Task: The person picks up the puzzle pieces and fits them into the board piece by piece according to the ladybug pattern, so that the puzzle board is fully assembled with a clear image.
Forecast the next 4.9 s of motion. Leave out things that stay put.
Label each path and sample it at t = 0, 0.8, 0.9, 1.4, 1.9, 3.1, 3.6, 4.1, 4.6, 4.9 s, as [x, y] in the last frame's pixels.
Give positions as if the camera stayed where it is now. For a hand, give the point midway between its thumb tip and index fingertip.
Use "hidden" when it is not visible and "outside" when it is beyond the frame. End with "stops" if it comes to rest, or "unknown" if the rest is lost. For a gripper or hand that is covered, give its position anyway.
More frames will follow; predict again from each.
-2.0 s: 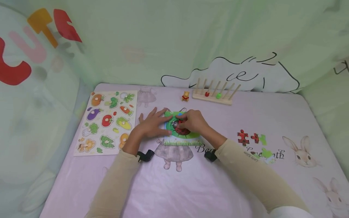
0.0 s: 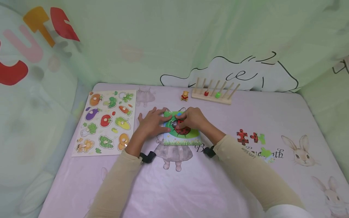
red spotted puzzle piece: [242, 137] [242, 137] [242, 137] [242, 137] [242, 137] [242, 136] [243, 138] [222, 133] [201, 132] [194, 132]
right hand: [184, 121] [185, 121] [186, 121] [205, 119] [231, 123] [250, 135] [251, 132] [229, 126] [208, 124] [200, 123]

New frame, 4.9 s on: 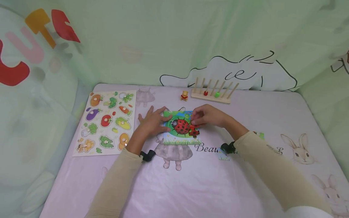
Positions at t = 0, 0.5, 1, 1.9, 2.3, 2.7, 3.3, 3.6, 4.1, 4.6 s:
red spotted puzzle piece: [194, 131] [183, 126] stops
right hand: [200, 122] [191, 118] [190, 118] [192, 122] [192, 121] [197, 122] [227, 124] [244, 127] [260, 135] [259, 134]

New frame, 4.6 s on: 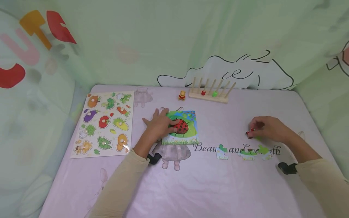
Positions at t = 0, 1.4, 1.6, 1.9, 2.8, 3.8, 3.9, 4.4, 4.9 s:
red and green puzzle piece: [252, 134] [189, 125] stops
right hand: [256, 133] [200, 122] [199, 121] [198, 118] [199, 119] [199, 119] [199, 119] [208, 126] [227, 146]

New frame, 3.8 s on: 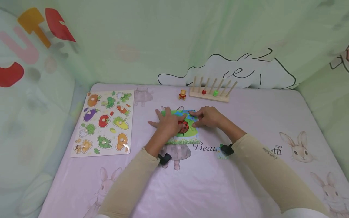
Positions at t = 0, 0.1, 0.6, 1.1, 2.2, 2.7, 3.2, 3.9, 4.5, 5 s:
dark green and pale blue corner puzzle piece: [222, 152] [222, 152] [222, 152] [222, 152] [202, 136] [179, 131] [169, 134] [168, 135] stops
left hand: [193, 119] [193, 119] [193, 119] [192, 120] [176, 131] [177, 131] unknown
right hand: [199, 119] [200, 119] [209, 126] [227, 146] [209, 134] [185, 127] [180, 129] [181, 126] stops

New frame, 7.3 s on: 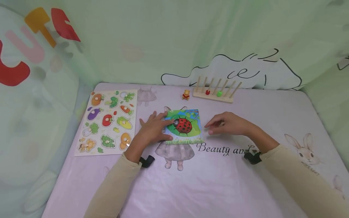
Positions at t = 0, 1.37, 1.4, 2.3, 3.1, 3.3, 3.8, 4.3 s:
wide grass edge puzzle piece: hidden [252, 154] [252, 154] [220, 140] [183, 136] stops
right hand: [215, 131] [256, 154] [256, 155] [224, 138] [195, 133] [195, 133] [195, 132] [195, 124]

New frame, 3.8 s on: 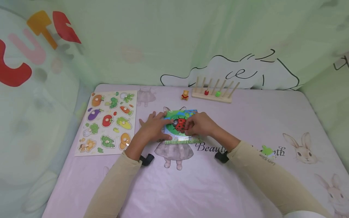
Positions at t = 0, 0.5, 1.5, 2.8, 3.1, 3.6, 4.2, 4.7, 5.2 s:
left hand: [180, 129] [183, 126] [188, 127] stops
right hand: [194, 132] [194, 124] [194, 126] [232, 132] [250, 137] [270, 146] [272, 147] stops

